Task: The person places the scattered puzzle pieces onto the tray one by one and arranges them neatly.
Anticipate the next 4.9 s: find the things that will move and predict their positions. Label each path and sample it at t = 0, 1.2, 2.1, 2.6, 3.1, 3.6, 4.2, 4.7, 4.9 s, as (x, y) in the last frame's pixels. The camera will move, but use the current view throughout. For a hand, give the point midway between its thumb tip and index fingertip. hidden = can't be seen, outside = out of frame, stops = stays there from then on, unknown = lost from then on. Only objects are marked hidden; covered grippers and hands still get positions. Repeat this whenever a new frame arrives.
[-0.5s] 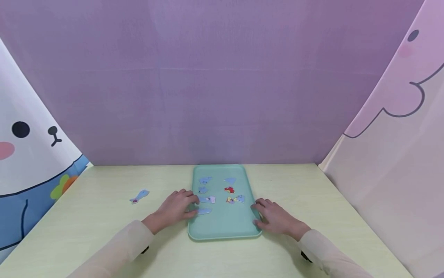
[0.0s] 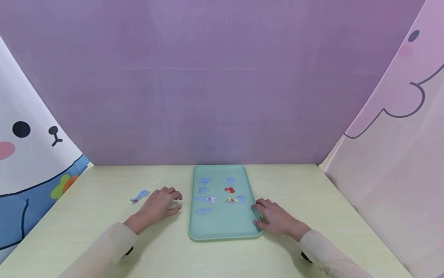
light blue puzzle piece: (140, 197) (140, 197) (142, 194) (143, 194) (143, 194) (144, 194) (145, 194) (152, 193) (158, 194)
left hand: (179, 205) (142, 195) (142, 193) (143, 194) (143, 195) (144, 195) (146, 194) (153, 194) (160, 195)

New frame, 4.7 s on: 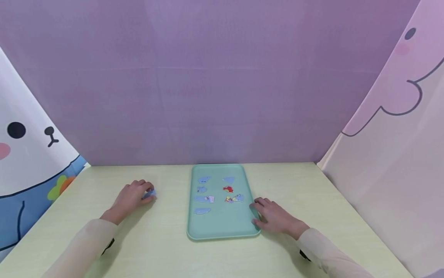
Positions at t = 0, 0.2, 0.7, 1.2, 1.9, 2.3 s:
light blue puzzle piece: (149, 194) (156, 195) (175, 199) (192, 206) (212, 210) (224, 209)
left hand: (151, 194) (157, 195) (178, 199) (194, 207) (215, 212) (227, 211)

